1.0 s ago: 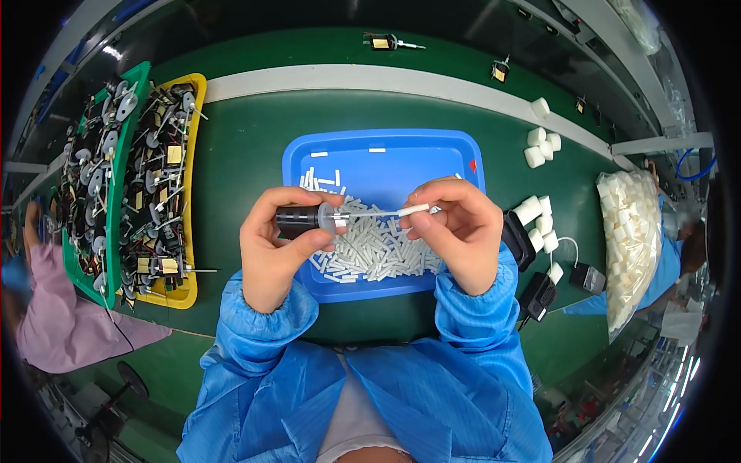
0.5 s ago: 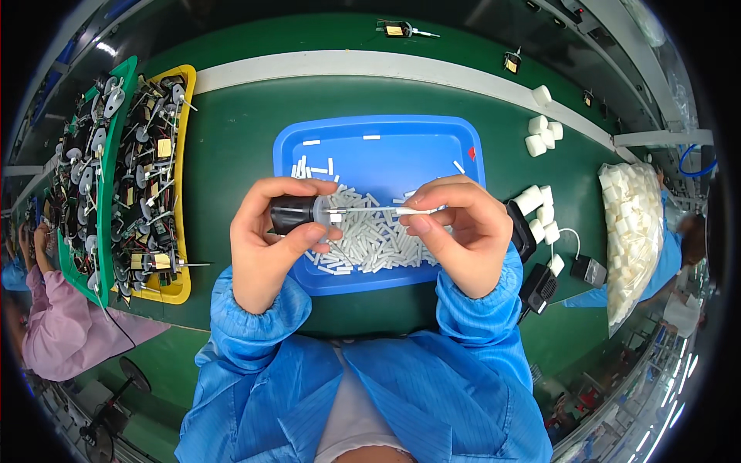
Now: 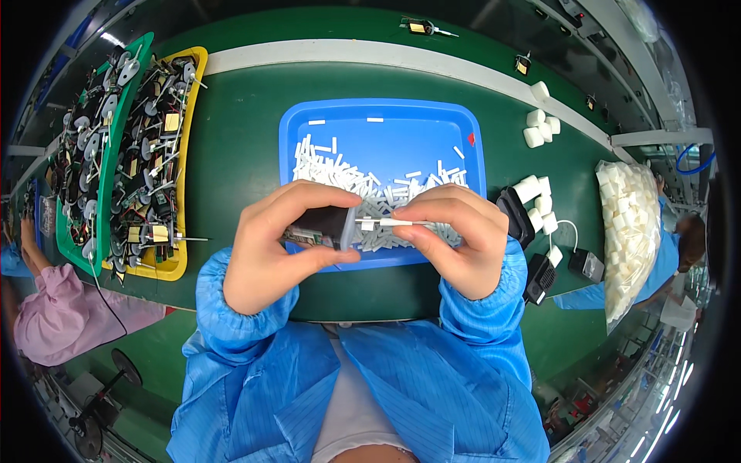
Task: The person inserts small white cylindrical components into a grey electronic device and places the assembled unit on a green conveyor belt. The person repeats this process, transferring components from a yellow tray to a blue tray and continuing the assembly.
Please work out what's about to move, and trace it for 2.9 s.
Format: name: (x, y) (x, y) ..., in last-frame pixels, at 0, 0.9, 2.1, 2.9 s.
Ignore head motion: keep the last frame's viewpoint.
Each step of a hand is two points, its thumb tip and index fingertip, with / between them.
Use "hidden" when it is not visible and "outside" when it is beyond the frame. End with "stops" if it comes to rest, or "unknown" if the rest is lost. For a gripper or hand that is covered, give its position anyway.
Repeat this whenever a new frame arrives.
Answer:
black and grey device with metal shaft: (326, 227) (311, 30) (338, 16) (338, 16)
small white cylindrical sleeve: (395, 222) (341, 28) (362, 15) (362, 15)
black and grey device with metal shaft: hidden hidden (57, 102) (327, 212)
left hand: (346, 253)/(350, 205) (324, 34)/(314, 32) unknown
right hand: (401, 228)/(402, 212) (429, 179)/(423, 164) (370, 177)/(369, 171) (422, 174)/(418, 151)

